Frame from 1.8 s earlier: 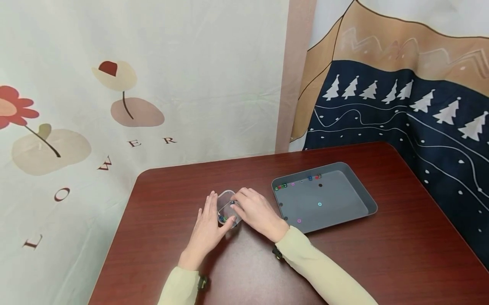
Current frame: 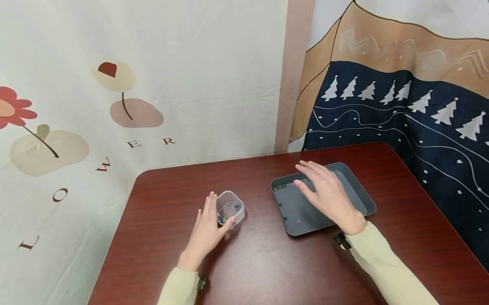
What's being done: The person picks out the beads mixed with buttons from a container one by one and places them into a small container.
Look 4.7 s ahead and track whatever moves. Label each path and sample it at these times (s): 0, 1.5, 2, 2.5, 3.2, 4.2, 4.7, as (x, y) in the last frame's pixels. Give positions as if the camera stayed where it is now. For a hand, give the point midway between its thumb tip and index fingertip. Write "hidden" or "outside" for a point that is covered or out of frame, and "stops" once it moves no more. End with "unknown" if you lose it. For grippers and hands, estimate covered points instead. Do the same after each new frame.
right hand: (290, 176) (316, 172) (314, 177) (313, 180) (314, 183) (320, 175) (319, 175)

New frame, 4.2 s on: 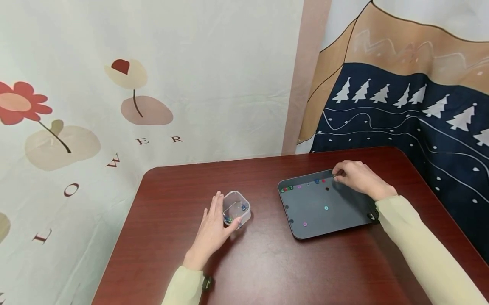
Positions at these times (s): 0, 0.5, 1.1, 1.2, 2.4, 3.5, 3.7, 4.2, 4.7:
dark olive bead: (334, 176) (333, 177) (324, 179) (321, 180) (271, 189) (242, 201) (239, 203) hidden hidden
right hand: (328, 178) (327, 178) (319, 182) (315, 182) (264, 193) (233, 204) (231, 206) (231, 208) (253, 207)

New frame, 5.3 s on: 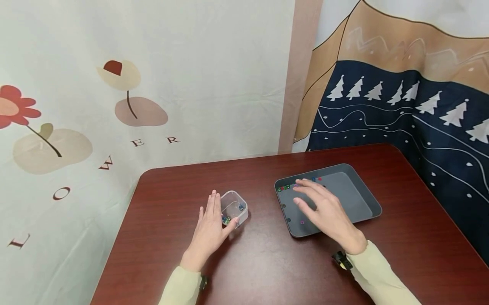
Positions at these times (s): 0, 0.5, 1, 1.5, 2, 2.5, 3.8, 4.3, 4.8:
blue bead: (313, 179) (313, 179) hidden hidden hidden hidden (318, 186) stops
right hand: (288, 197) (308, 186) (308, 188) (308, 185) (306, 185) (305, 186) (310, 188) stops

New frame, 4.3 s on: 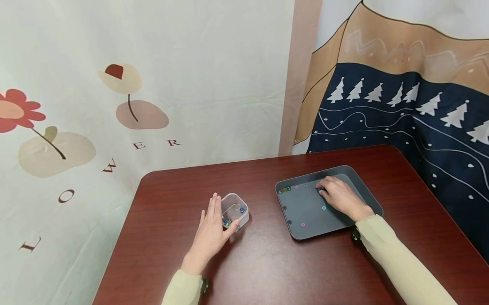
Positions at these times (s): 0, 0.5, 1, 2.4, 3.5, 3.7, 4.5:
blue bead: (319, 188) (320, 190) (312, 192) (265, 199) (235, 205) (234, 205) hidden
right hand: (312, 190) (313, 191) (305, 194) (258, 202) (228, 207) stops

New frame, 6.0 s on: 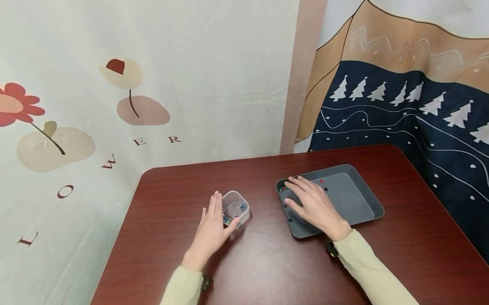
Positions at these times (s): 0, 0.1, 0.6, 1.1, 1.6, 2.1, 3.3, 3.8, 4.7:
green bead: hidden hidden hidden hidden hidden (291, 190) (295, 194) (292, 195) (259, 199)
right hand: (280, 193) (280, 193) (281, 194) (280, 193) (282, 192) (283, 192) (287, 196) (284, 196) (251, 202)

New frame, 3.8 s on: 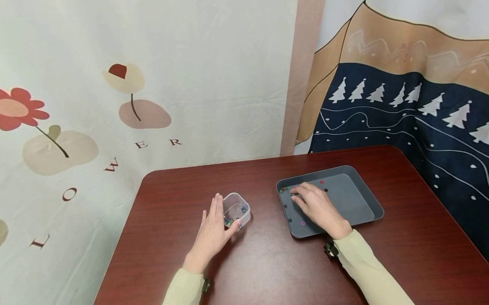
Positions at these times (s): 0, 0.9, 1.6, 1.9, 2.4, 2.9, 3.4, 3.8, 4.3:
green bead: (293, 196) (259, 200) (237, 204) (234, 205) (234, 205) hidden hidden hidden hidden
right hand: (284, 197) (251, 203) (229, 206) (226, 207) (226, 207) (228, 208) (247, 199) (267, 189) (275, 188)

